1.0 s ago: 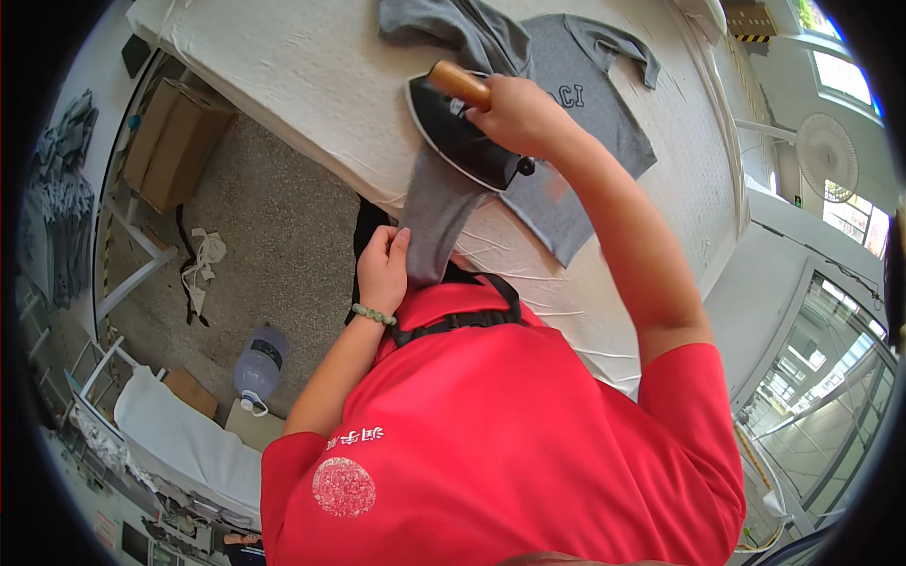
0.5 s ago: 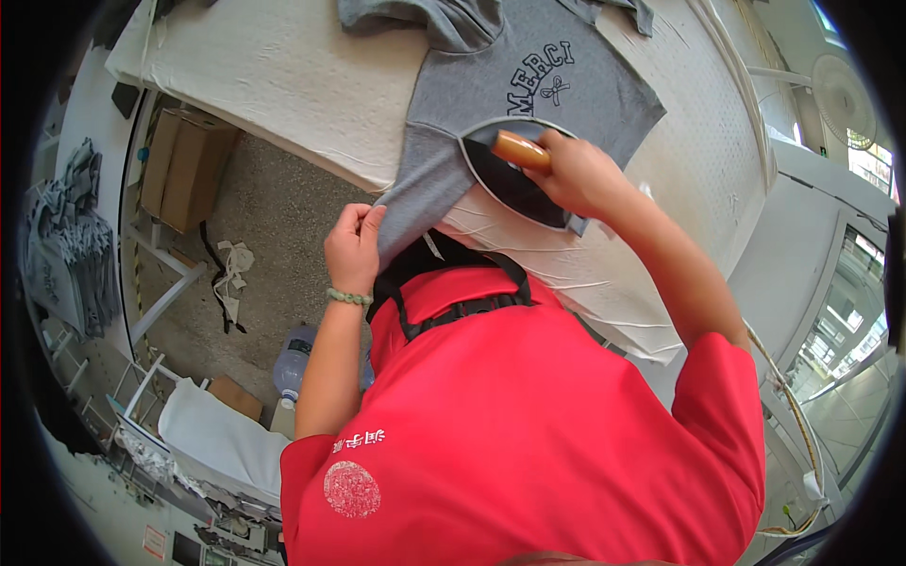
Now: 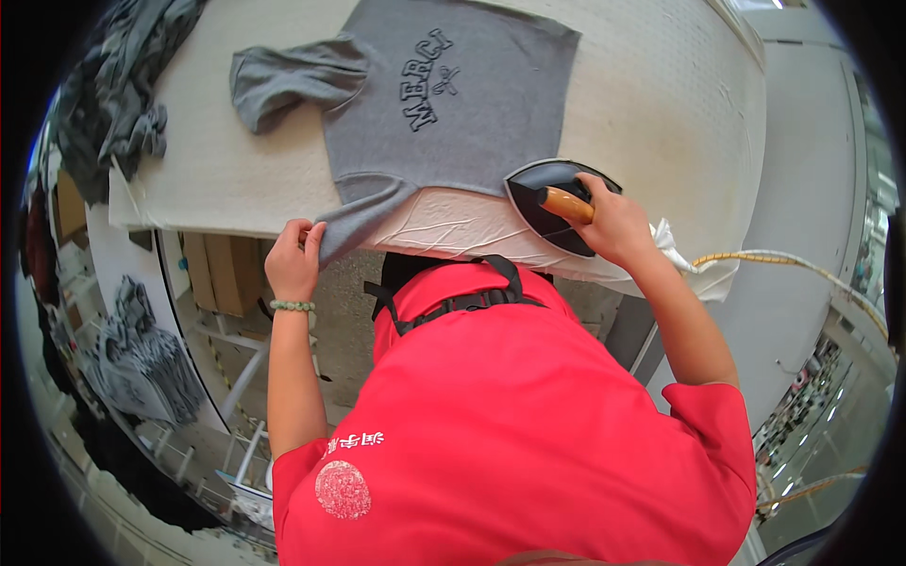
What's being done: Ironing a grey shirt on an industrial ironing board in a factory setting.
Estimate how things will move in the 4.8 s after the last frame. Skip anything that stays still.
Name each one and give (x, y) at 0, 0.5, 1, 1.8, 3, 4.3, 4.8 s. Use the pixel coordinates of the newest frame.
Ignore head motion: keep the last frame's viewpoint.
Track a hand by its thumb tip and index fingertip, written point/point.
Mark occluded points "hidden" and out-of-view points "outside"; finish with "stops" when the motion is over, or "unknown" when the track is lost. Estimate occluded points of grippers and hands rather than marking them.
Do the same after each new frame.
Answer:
black iron with wooden handle: (562, 204) (535, 192) (581, 52) (493, 2) (570, 29) (628, 103) (557, 47)
grey MERCI hooded shirt: (439, 99) (452, 72) (452, 72) (428, 62) (436, 90) (452, 88) (452, 88)
left hand: (319, 225)/(308, 224) (522, 102)/(545, 69) outside outside outside (532, 176)/(534, 119) (525, 228)/(541, 191)
right hand: (575, 214)/(587, 178) (532, 238)/(542, 192) (595, 83)/(600, 55) (490, 43)/(520, 16) (580, 28)/(599, 50) (624, 90)/(635, 95) (547, 45)/(558, 40)

